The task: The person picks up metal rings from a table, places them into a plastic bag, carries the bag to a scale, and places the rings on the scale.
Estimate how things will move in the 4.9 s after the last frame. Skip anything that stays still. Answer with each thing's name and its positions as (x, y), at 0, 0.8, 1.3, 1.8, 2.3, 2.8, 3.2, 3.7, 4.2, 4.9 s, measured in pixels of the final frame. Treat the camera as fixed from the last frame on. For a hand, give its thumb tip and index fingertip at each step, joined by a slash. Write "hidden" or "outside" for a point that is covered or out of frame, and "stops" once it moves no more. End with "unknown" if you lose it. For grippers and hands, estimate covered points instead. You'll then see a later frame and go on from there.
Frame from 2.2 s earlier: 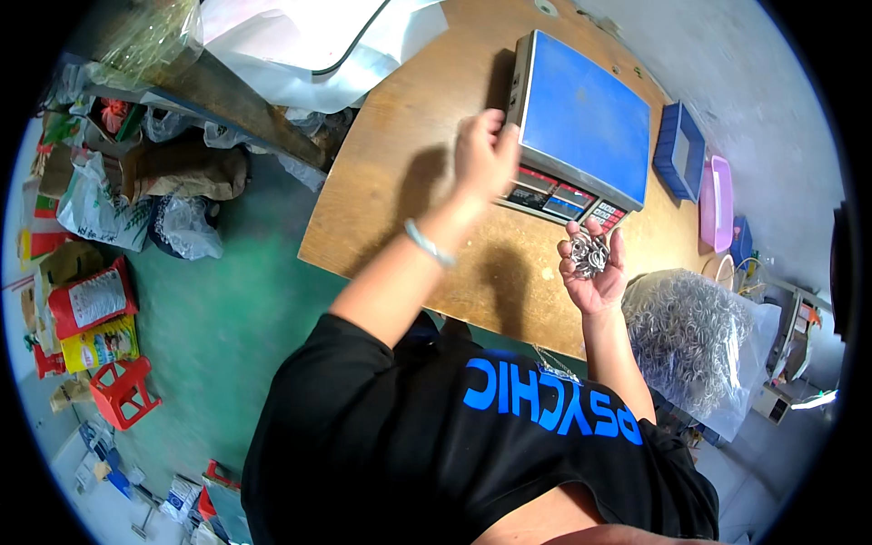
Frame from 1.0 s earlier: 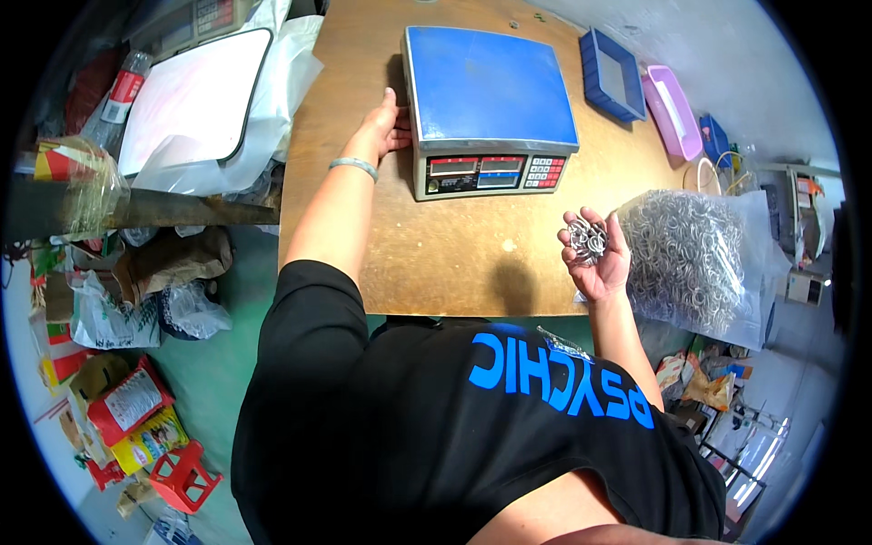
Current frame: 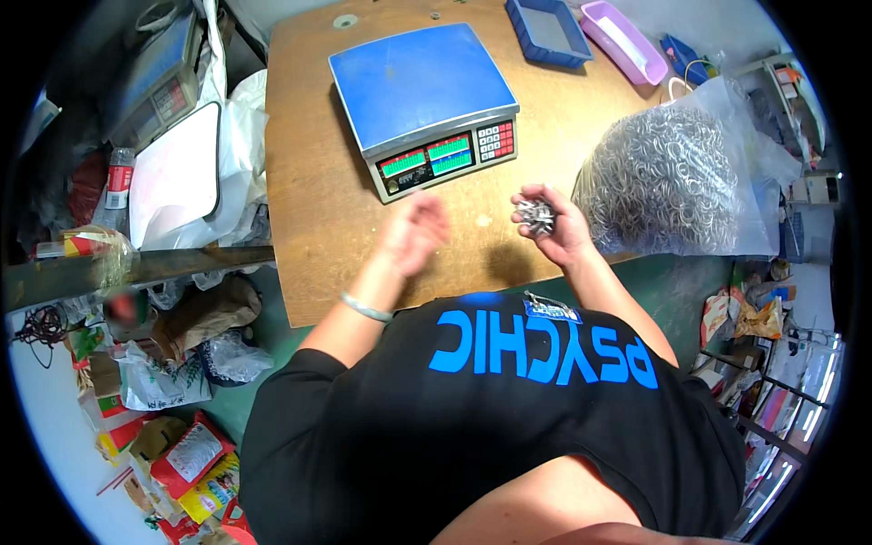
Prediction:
handful of metal rings: (537, 217) (446, 233) (432, 241) (416, 250) (418, 252) (420, 254) (420, 255) (419, 254) (419, 256) hidden
left hand: (417, 192)/(436, 204) (439, 201)/(458, 206) (423, 209)/(445, 214) (402, 221)/(424, 224) unknown
right hand: (545, 184)/(526, 191) (504, 201)/(506, 186) (510, 163)/(509, 146) (516, 166)/(506, 143) (509, 159)/(503, 147) stops

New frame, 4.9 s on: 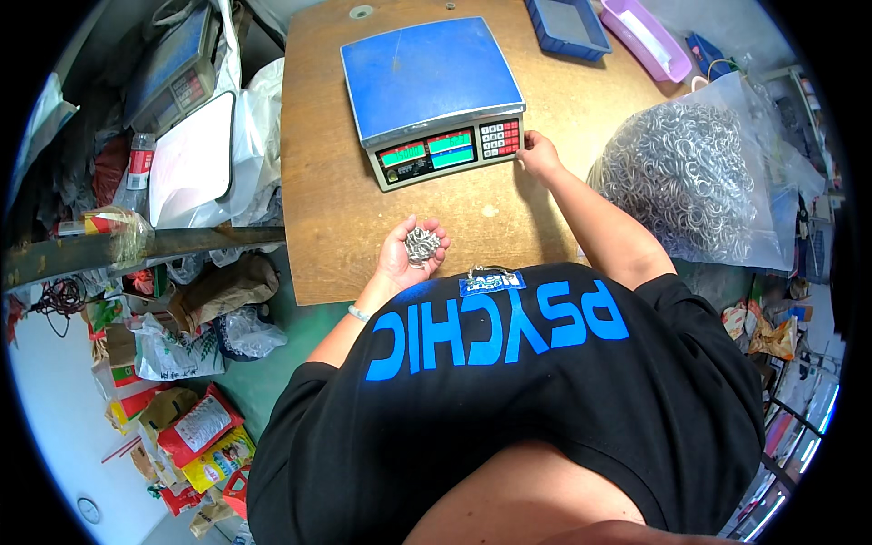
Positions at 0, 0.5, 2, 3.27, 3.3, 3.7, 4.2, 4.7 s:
handful of metal rings: hidden hidden (422, 249) (423, 86) (424, 81) (424, 76) stops
right hand: (516, 151)/(516, 139) (514, 148)/(514, 139) (507, 142)/(514, 140) (526, 164)/(529, 154) (526, 166)/(529, 155) (538, 180)/(539, 170) (522, 179)/(523, 170) (522, 166)/(515, 138)

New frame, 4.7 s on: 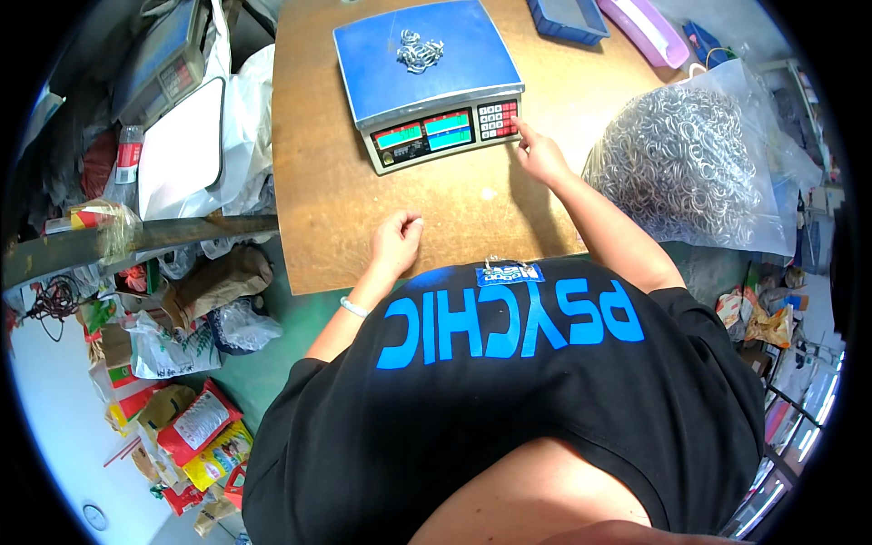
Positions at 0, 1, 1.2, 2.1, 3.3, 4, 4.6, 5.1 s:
left hand: (418, 222)/(417, 220) (433, 249)/(430, 246) (433, 249)/(429, 245) (429, 250)/(427, 247) (430, 252)/(427, 250) (430, 255)/(426, 253) (434, 252)/(431, 249) (441, 250)/(437, 246)
right hand: (520, 148)/(513, 120) (519, 143)/(511, 109) (518, 142)/(510, 109) (505, 157)/(492, 132) (501, 161)/(492, 134) (520, 131)/(509, 104) (540, 169)/(537, 149) (789, 154)/(784, 141)

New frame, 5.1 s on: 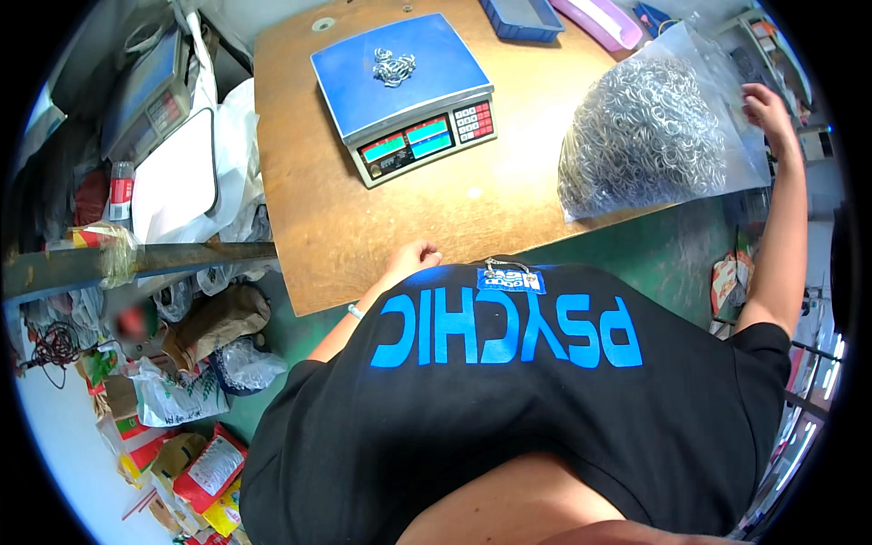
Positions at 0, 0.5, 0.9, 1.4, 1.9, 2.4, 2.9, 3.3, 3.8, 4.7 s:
small cluster of metal rings: hidden hidden hidden hidden (754, 121) (495, 57) (418, 81) (419, 82) (419, 82) hidden
right hand: (747, 99)/(741, 89) (688, 117)/(683, 98) (696, 128)/(682, 95) (705, 119)/(697, 106) (746, 113)/(739, 90) (505, 53)/(488, 47) (429, 71)/(418, 64) (522, 134)/(516, 129) (600, 217)/(595, 208) (621, 267)/(620, 258)

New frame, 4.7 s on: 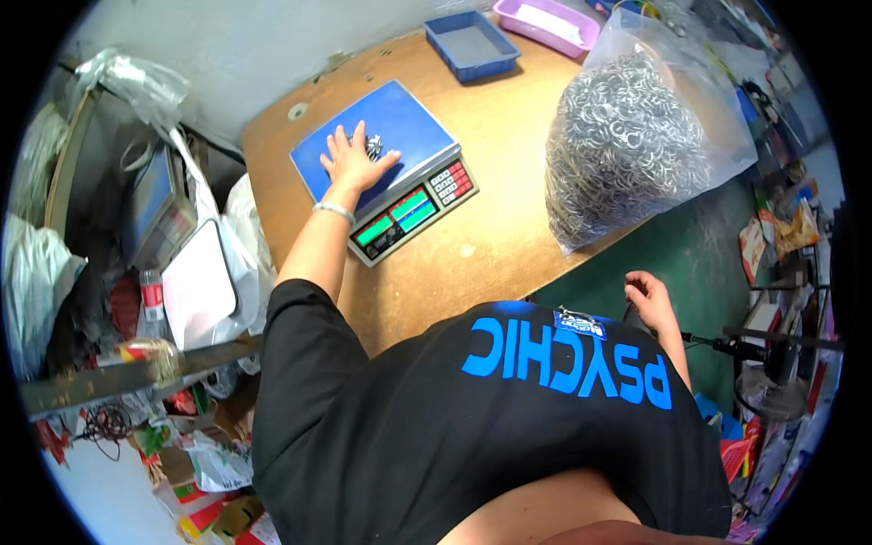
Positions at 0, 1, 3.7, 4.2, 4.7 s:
handful of metal rings: (372, 147) (355, 165) (329, 183) stops
clear plastic bag of metal rings: (629, 140) (629, 140) (461, 9) (377, 7) (311, 17)
left hand: (396, 157)/(357, 123) (367, 165)/(353, 148) unknown
right hand: (628, 288)/(626, 278) (632, 265)/(633, 256) unknown

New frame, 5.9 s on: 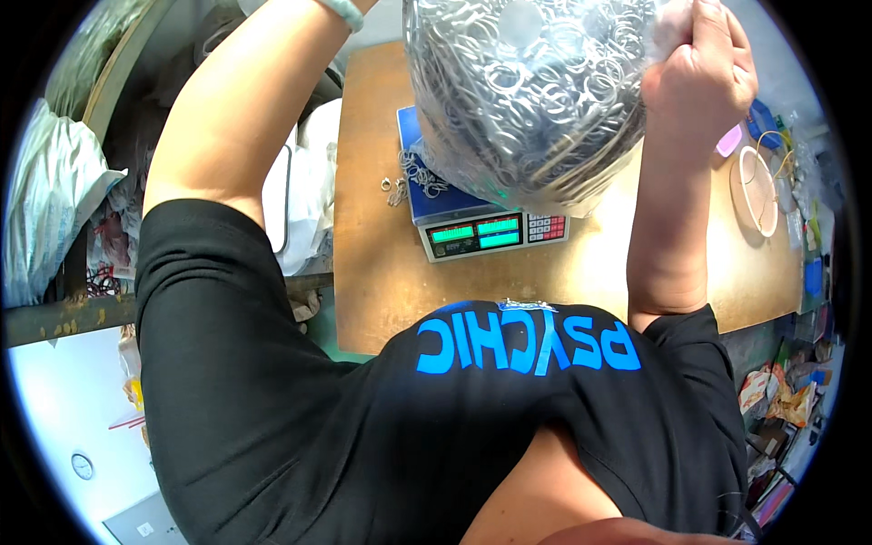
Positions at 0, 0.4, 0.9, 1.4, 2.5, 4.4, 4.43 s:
clear plastic bag of metal rings: (529, 93) (494, 88) (480, 85) (496, 140) (483, 111) (756, 296) (756, 297)
left hand: outside outside outside outside outside (798, 277)/(788, 280) (796, 280)/(787, 283)
right hand: (725, 4)/(702, 9) outside/(619, 28) outside/(590, 9) outside/(567, 3) (573, 11)/(566, 12) (809, 285)/(812, 284) (807, 285)/(810, 284)

